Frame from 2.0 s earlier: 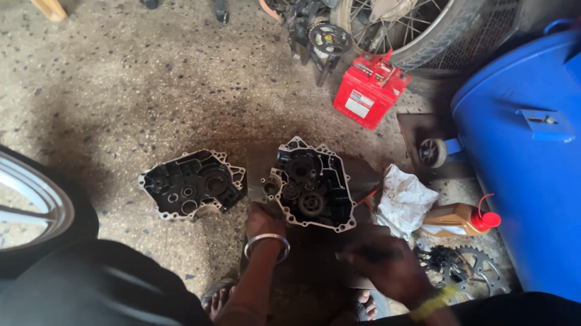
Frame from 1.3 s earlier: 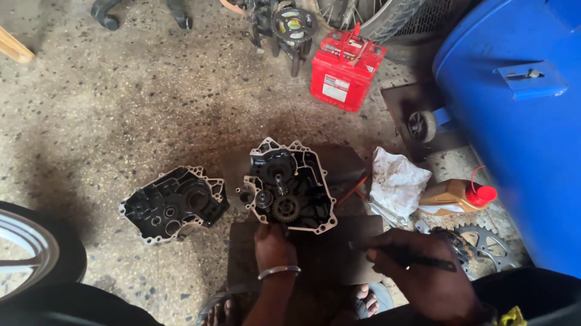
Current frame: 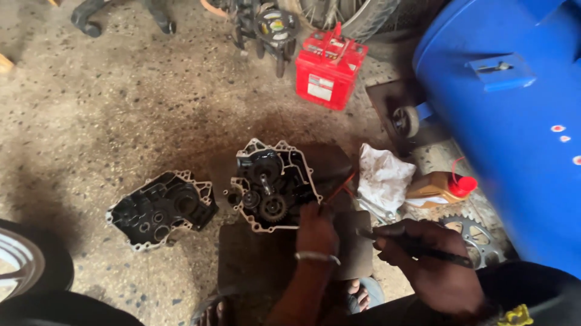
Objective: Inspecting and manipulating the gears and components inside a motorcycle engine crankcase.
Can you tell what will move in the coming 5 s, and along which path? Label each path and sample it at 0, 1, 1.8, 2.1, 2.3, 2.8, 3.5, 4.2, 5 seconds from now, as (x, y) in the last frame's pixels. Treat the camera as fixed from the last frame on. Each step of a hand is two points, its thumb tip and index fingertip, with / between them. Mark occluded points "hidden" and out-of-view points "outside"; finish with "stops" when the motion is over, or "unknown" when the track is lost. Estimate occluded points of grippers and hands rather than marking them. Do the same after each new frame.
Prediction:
thin flat metal scraper blade: (415, 247) (427, 253) (423, 252) (415, 247) (395, 248) (347, 242) (333, 221) (336, 192) (329, 190)
left hand: (330, 225)/(331, 222) (315, 201)/(315, 198) (308, 264)/(302, 262) (291, 277)/(284, 278) (304, 275)/(309, 255) (290, 273)/(284, 269) (302, 265)/(294, 265) (280, 289)/(290, 287) (262, 236)/(258, 248)
right hand: (380, 247)/(377, 237) (389, 249)/(387, 238) (383, 249)/(382, 238) (379, 245)/(380, 238) (360, 264)/(353, 253) (317, 255)/(325, 257) (327, 230)/(330, 236) (327, 205)/(331, 198) (322, 207)/(326, 198)

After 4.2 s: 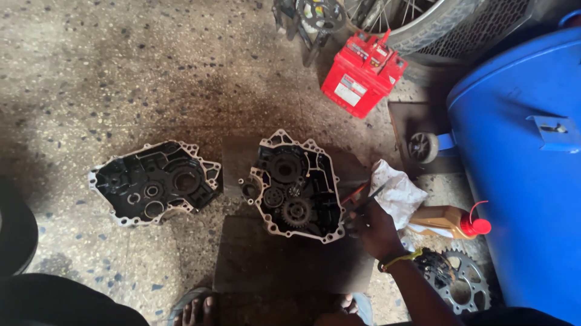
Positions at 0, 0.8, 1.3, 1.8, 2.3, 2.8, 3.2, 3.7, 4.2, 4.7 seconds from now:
thin flat metal scraper blade: (364, 204) (357, 200) (360, 210) (374, 224) (377, 224) (374, 223) (367, 221) (372, 218) (378, 221) (370, 223)
left hand: (326, 303)/(331, 300) (277, 233)/(268, 243) (268, 229)/(249, 235) (266, 227)/(247, 234) (267, 226)/(250, 233) (268, 227)/(250, 234) (268, 227)/(248, 229) (262, 231)/(248, 233) (263, 230)/(252, 227) (263, 230)/(252, 228)
right hand: (353, 215)/(357, 208) (348, 216)/(352, 207) (348, 221)/(351, 216) (345, 227)/(357, 226) (347, 228)/(356, 227) (343, 229)/(352, 230) (345, 227)/(351, 229) (347, 224)/(354, 228) (349, 229)/(347, 238) (347, 232)/(353, 232)

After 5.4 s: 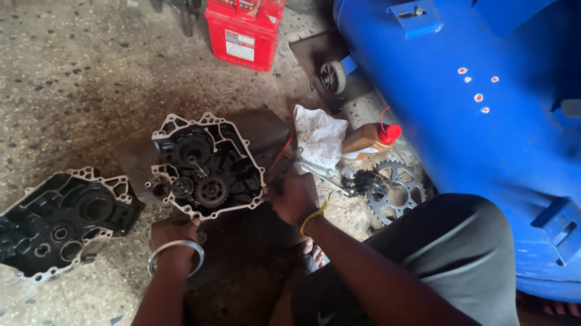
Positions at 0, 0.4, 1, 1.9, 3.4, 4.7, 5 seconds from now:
thin flat metal scraper blade: (281, 177) (290, 168) (288, 168) (293, 165) (285, 168) stops

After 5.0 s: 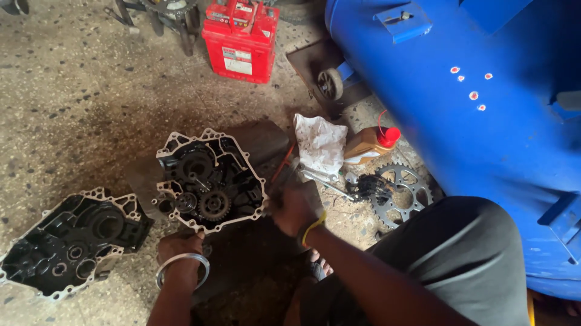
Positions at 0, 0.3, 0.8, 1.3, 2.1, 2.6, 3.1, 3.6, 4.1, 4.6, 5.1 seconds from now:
right hand: (269, 203)/(273, 200) (267, 207)/(272, 202) (270, 199)/(276, 199) (271, 194)/(278, 190) (272, 191)/(277, 188) (271, 199)/(275, 197) (272, 204)/(278, 203) (269, 198)/(275, 200) (272, 198)/(280, 202) (271, 200)/(279, 196) (263, 204)/(272, 204)

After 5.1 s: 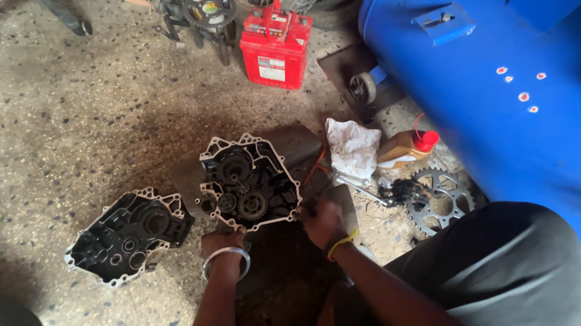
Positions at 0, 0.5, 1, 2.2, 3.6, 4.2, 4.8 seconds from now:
thin flat metal scraper blade: (318, 195) (327, 193) (324, 177) (312, 179) (296, 177) (293, 177) (291, 177)
right hand: (299, 208)/(308, 208) (306, 206)/(309, 209) (305, 194)/(309, 186) (300, 197)/(306, 193) (289, 201)/(289, 196) stops

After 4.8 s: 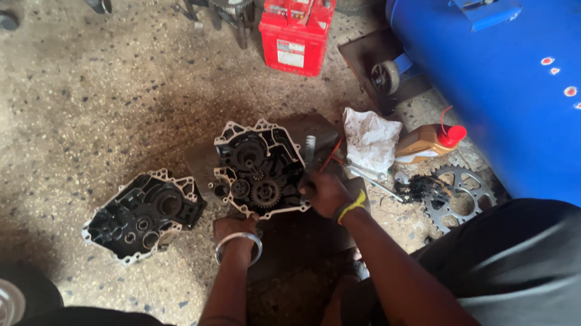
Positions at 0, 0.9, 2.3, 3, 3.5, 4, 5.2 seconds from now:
thin flat metal scraper blade: (308, 163) (309, 163) (294, 170) (295, 164) (297, 165) (304, 153) (305, 162)
left hand: (257, 214)/(245, 223) (256, 215)/(244, 221) (255, 216)/(241, 222) (255, 213)/(243, 221) (255, 213)/(244, 221) (254, 210)/(241, 215) (253, 211)/(236, 215)

